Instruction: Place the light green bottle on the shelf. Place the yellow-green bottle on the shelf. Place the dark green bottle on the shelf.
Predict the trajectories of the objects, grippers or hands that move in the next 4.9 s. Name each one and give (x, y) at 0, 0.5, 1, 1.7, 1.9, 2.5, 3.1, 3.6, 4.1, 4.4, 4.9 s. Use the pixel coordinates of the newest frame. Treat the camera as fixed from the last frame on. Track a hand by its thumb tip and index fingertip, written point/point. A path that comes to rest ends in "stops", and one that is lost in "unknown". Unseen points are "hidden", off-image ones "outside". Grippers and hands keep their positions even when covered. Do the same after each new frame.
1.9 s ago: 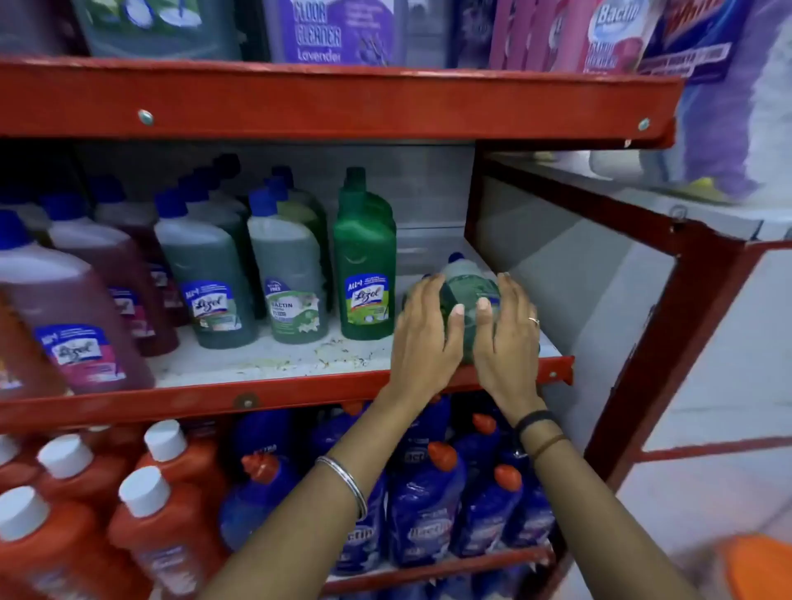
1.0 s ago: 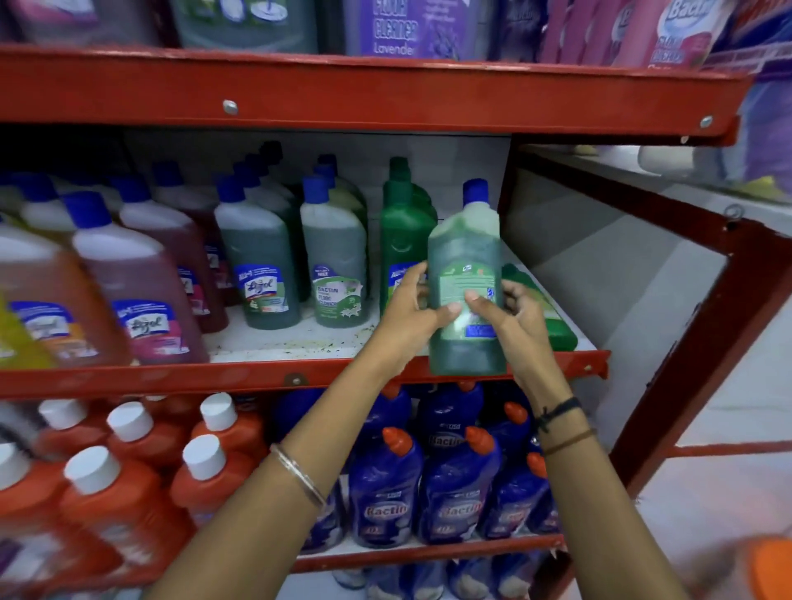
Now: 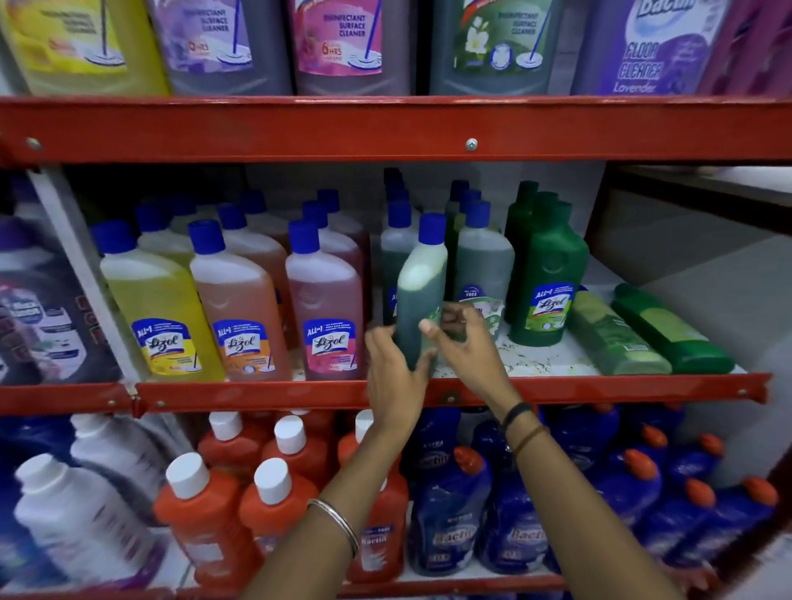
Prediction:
yellow-green Bactin bottle with blue cap: (615, 334) (615, 334) (615, 334) (608, 320) (631, 317) (541, 286) (496, 293) (488, 292) stops
dark green Lizol bottle with green cap: (671, 332) (671, 332) (671, 332) (671, 332) (671, 332) (671, 332) (671, 332) (671, 332) (671, 332) (646, 328) (648, 323)
left hand: (430, 350)/(399, 333) (426, 340)/(386, 308) (428, 339)/(395, 302) (638, 313)/(608, 325) (647, 308)/(621, 322) (536, 341)/(515, 307) (477, 348)/(472, 335) (498, 352)/(452, 298) (509, 345)/(483, 306) (639, 329)/(635, 312) (662, 325)/(625, 309)
right hand: (420, 325)/(438, 307) (423, 317)/(421, 301) (440, 317)/(441, 306) (631, 319)/(634, 340) (643, 298)/(639, 317) (546, 327)/(553, 297) (471, 307)/(485, 301) (502, 304)/(502, 275) (534, 293)/(532, 273) (667, 311)/(664, 312) (672, 320)/(669, 324)

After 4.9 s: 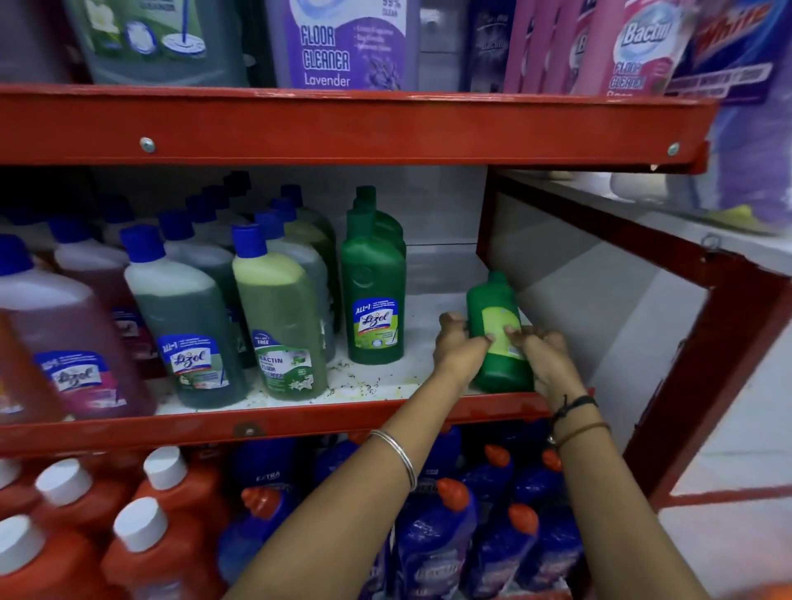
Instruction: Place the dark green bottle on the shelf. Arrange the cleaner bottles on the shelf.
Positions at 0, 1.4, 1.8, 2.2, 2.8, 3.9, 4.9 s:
light green Lizol bottle with blue cap: (186, 322) (186, 322) (186, 322) (186, 322) (186, 322) (175, 325) (162, 333)
dark green Lizol bottle with green cap: (500, 334) (377, 314) (378, 311) (378, 319) stops
left hand: (492, 339)/(464, 322) (350, 375)/(345, 324) (353, 393)/(333, 315) (349, 405)/(334, 322) (223, 361)/(233, 314) (98, 363)/(125, 321) outside/(12, 360)
right hand: (504, 333)/(501, 338) (363, 332)/(375, 315) (397, 328)/(386, 319) (405, 345)/(388, 350) (264, 348)/(322, 320) (174, 348)/(233, 328) (30, 392)/(114, 365)

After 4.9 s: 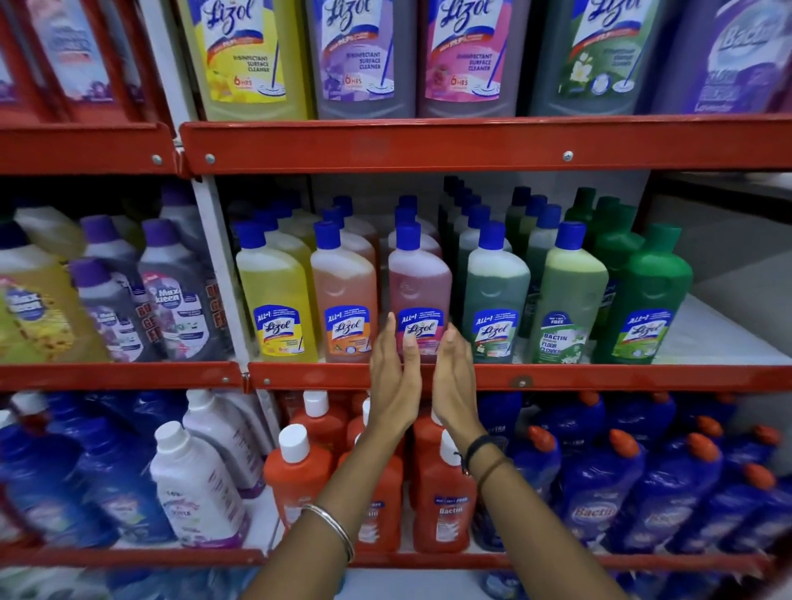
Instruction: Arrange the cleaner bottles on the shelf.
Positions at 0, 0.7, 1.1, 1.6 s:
left hand: (409, 338)/(392, 312) (331, 331)/(312, 307) (254, 325)/(242, 310) (256, 323)/(253, 319)
right hand: (448, 330)/(446, 321) (373, 328)/(375, 320) (296, 339)/(310, 327) (289, 331)/(306, 330)

